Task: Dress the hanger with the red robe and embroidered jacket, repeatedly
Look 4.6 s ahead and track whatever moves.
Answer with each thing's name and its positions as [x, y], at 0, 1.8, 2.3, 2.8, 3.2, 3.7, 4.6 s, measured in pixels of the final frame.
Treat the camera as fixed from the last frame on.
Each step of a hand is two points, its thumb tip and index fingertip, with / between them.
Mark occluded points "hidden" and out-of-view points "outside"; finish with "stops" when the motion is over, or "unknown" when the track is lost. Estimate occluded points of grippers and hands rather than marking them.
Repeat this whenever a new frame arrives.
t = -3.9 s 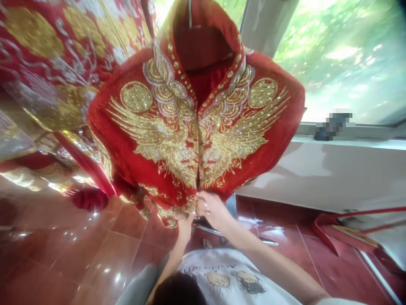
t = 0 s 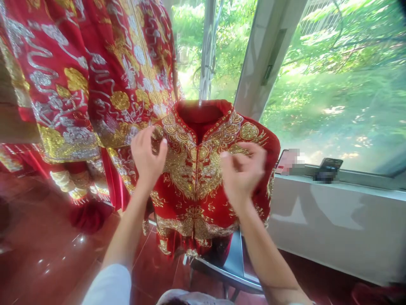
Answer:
red jacket with gold phoenix embroidery: [200, 174] hidden hidden [296, 280] [248, 280] [243, 281] [225, 286]

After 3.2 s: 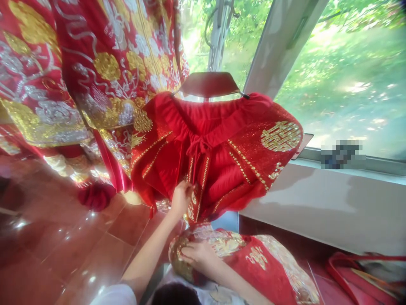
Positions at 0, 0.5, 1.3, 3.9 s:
red pleated robe with drawstring: [213, 157] [209, 166] [212, 173] [207, 206]
left hand: [190, 188]/[192, 192] [195, 169]/[196, 161] [188, 174]/[185, 178] [137, 161]/[138, 159]

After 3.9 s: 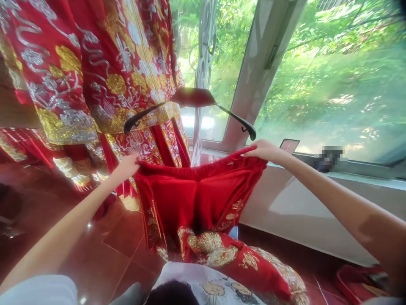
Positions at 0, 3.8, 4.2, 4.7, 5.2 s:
red pleated robe with drawstring: [198, 199] [206, 173] [208, 167] [195, 172] [196, 169]
left hand: [137, 163]/[139, 161] [247, 100]/[233, 117] [249, 101]/[233, 117] [215, 120]/[224, 101] [156, 123]/[150, 112]
right hand: [244, 155]/[247, 154] [286, 113]/[270, 132] [278, 122]/[275, 116] [230, 138]/[238, 134] [205, 105]/[212, 110]

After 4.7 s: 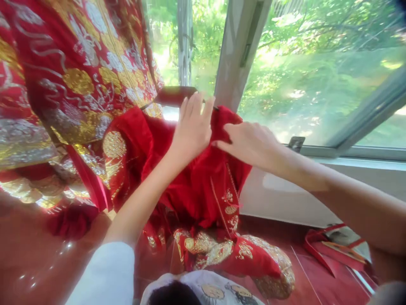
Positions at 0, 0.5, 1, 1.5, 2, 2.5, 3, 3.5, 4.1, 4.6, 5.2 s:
red pleated robe with drawstring: [187, 178] [187, 174] [187, 172] [194, 171] [190, 170] [187, 173] [189, 176] [192, 180] [188, 177] [187, 169] [187, 172]
dark wide clothes hanger: [178, 96] [179, 97] [179, 98] [179, 97] [171, 95] [169, 96] [176, 98] [175, 98] [168, 97] stops
left hand: [203, 121]/[210, 100] [136, 128]/[127, 116] [131, 113]/[122, 128] [137, 96]/[134, 107] [210, 99]/[204, 103] [207, 107]/[210, 94] [130, 138]/[130, 149] [73, 55]/[70, 70] [209, 98]/[207, 99] [207, 101]/[206, 107] [208, 103]/[205, 109]
right hand: [219, 139]/[226, 133] [191, 105]/[198, 111] [190, 105]/[198, 109] [213, 91]/[217, 86] [243, 101]/[238, 109] [218, 118]/[218, 125] [183, 104]/[190, 106] [183, 105]/[194, 103] [219, 121]/[224, 112] [221, 95]/[216, 100] [233, 152]/[231, 126]

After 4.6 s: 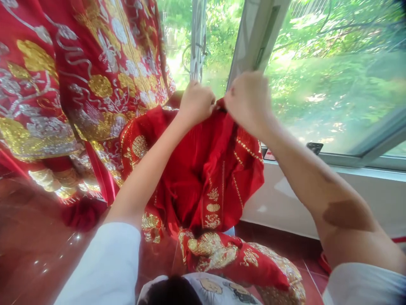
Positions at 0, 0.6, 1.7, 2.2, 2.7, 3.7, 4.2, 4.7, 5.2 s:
dark wide clothes hanger: [180, 98] [180, 97] [191, 99] stops
left hand: [216, 104]/[215, 110] [217, 106]/[215, 112] [159, 125]/[151, 111] [167, 188]/[172, 193] [192, 188]/[188, 183] [185, 215]/[187, 217] [183, 217]/[184, 219] [182, 216]/[183, 220] [189, 207]/[187, 214]
right hand: [231, 98]/[226, 103] [241, 155]/[240, 129] [219, 118]/[214, 112] [213, 191]/[210, 193] [197, 203]/[194, 193] [184, 214]/[184, 217] [184, 213]/[184, 219] [185, 206]/[187, 213] [184, 207]/[186, 215]

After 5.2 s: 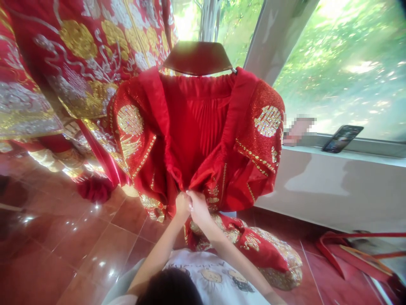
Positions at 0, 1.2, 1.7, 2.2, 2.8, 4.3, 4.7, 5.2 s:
red pleated robe with drawstring: [197, 148] [197, 147] [197, 147] [198, 149] [201, 152] [212, 152] [212, 152] [210, 146]
right hand: [186, 192]/[189, 201] [191, 183]/[192, 190] [190, 172]/[193, 180] [191, 169]/[192, 179] [188, 191]/[186, 199] [196, 164]/[188, 164] [204, 178]/[204, 171] [198, 177]/[198, 182]

